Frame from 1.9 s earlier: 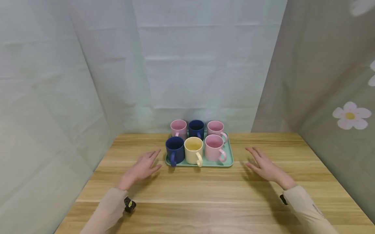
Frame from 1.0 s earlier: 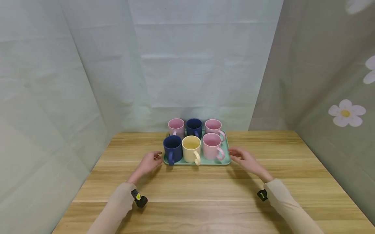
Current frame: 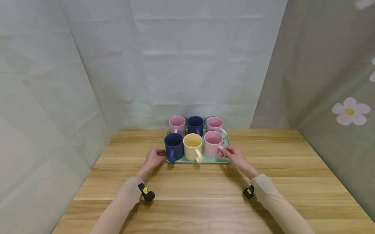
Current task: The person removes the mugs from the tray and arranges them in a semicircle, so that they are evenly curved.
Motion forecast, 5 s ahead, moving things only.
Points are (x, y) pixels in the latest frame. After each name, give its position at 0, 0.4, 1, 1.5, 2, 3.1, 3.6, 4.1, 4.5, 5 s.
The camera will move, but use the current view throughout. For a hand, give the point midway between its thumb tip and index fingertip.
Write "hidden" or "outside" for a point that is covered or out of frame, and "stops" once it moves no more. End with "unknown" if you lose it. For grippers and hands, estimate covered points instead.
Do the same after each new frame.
pink mug: (213, 144) (213, 143) (214, 145) (217, 142) (215, 146) (205, 163) (192, 175) (180, 190) (171, 202) (158, 216)
right hand: (215, 151) (214, 150) (218, 150) (221, 148) (222, 151) (214, 167) (202, 178) (192, 191) (182, 201) (171, 215)

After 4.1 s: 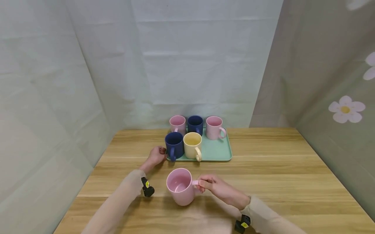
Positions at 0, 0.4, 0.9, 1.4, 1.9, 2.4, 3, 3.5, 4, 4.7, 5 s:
pink mug: (180, 187) (171, 198) (159, 212) (151, 221) stops
right hand: (192, 187) (182, 196) (171, 210) (164, 223) (165, 223) (176, 195) (188, 168) (194, 159) (195, 157) (189, 155) (189, 154)

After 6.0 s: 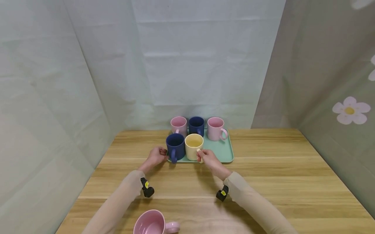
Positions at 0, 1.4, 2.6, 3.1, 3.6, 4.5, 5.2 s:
yellow mug: (194, 146) (196, 145) (191, 160) (187, 166) (181, 175) (171, 187) (164, 195)
right hand: (192, 155) (197, 151) (197, 163) (193, 170) (189, 176) (180, 187) (173, 200)

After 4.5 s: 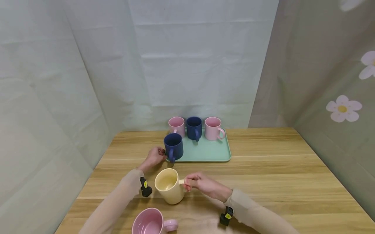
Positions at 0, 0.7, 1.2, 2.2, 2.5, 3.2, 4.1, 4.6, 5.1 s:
yellow mug: (169, 186) (162, 194) stops
right hand: (178, 186) (171, 198) (171, 200) (169, 194) (170, 182) (170, 163) (165, 158) (166, 156) (171, 155)

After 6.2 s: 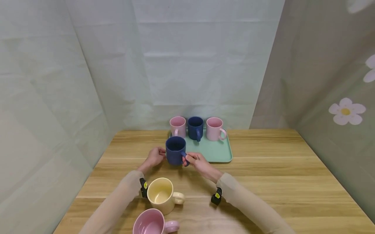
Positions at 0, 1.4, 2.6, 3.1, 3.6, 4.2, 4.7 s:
dark blue mug: (176, 150) (174, 163) (179, 175) stops
right hand: (177, 159) (178, 172) (186, 183) (188, 181) (193, 167) (205, 154) (212, 149)

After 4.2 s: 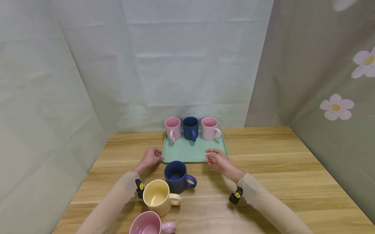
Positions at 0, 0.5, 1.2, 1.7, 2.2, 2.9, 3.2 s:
right hand: (200, 154) (207, 148) (217, 141) (216, 138) (214, 136) (212, 137) unknown

